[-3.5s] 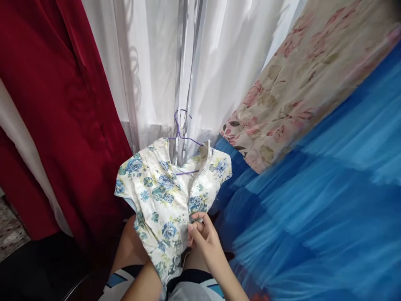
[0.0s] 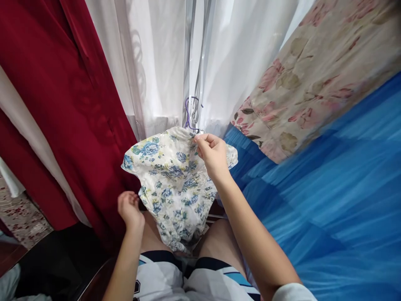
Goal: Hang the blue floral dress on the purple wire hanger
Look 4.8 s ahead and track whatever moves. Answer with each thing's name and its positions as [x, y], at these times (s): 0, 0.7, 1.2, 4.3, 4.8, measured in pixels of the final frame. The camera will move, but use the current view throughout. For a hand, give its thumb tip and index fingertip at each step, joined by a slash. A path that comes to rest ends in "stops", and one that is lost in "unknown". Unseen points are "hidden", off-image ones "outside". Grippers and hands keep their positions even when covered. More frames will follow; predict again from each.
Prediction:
blue floral dress: [177, 186] [179, 185] [190, 191] [182, 192] [135, 210]
purple wire hanger: [189, 125] [189, 125] [189, 125] [138, 114] [173, 147]
left hand: [132, 188]/[136, 184] [158, 123]/[160, 124] [157, 173]/[157, 176] [149, 116]/[153, 129] [219, 143]/[220, 141]
right hand: [195, 136]/[197, 144] [188, 158]/[190, 163] [202, 183]/[204, 188] [196, 195]/[181, 159] [201, 191]/[212, 153]

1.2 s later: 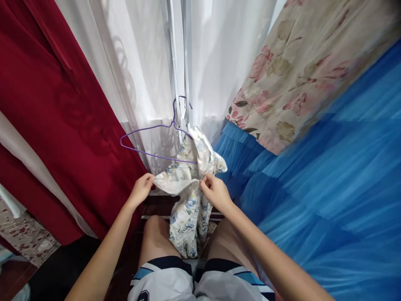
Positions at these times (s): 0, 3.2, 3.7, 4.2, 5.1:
blue floral dress: [190, 192] [178, 197] [128, 222] [184, 180] [186, 188]
purple wire hanger: [170, 138] [124, 122] [163, 152] [192, 116] [191, 132]
left hand: [155, 178]/[156, 180] [138, 121]/[145, 134] [210, 141]/[212, 138] [143, 175]/[161, 170] [186, 220]/[189, 210]
right hand: [201, 183]/[204, 188] [185, 202]/[167, 165] [198, 193]/[205, 153] [228, 155]/[231, 125] [207, 217]/[202, 219]

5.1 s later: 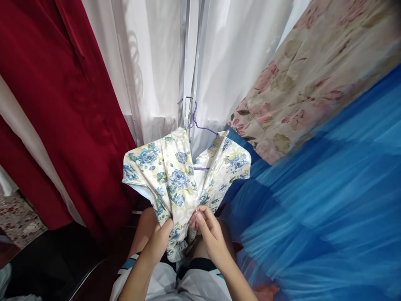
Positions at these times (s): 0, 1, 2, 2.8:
blue floral dress: [182, 186] [189, 186] [189, 182] [185, 185]
left hand: [178, 215]/[182, 207] [195, 223]/[195, 220] [184, 221]/[188, 219] [179, 160]/[183, 150]
right hand: [198, 215]/[194, 216] [196, 222]/[199, 235] [193, 182]/[190, 188] [195, 149]/[198, 156]

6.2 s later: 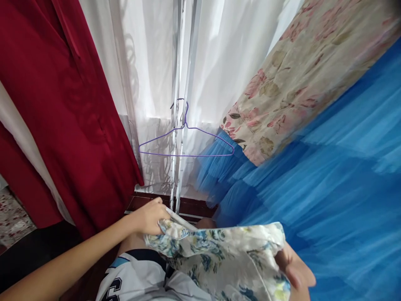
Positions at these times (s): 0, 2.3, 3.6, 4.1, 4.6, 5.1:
blue floral dress: [219, 255] hidden hidden hidden hidden [164, 194]
purple wire hanger: [186, 136] hidden hidden hidden [162, 135] [162, 135]

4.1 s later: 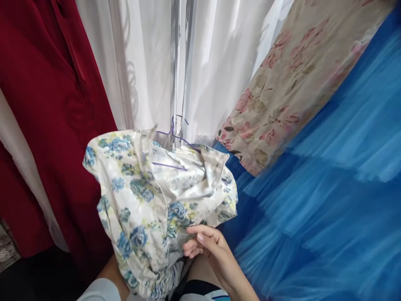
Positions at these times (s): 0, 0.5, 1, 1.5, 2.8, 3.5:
blue floral dress: hidden hidden [166, 210] [166, 200] [155, 196] [192, 208]
right hand: [197, 234]/[186, 233] [190, 227]/[185, 225] [180, 216]/[183, 225] [171, 218]/[174, 225] [178, 190]/[181, 195] [176, 256]/[170, 233]

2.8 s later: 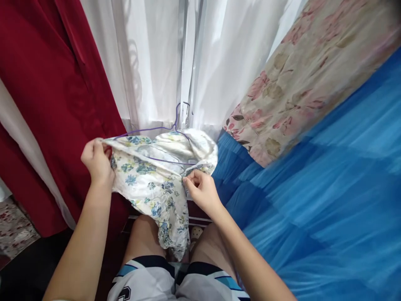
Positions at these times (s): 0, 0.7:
blue floral dress: [163, 184] [201, 196]
right hand: [185, 179]/[189, 183] [184, 241]/[178, 219]

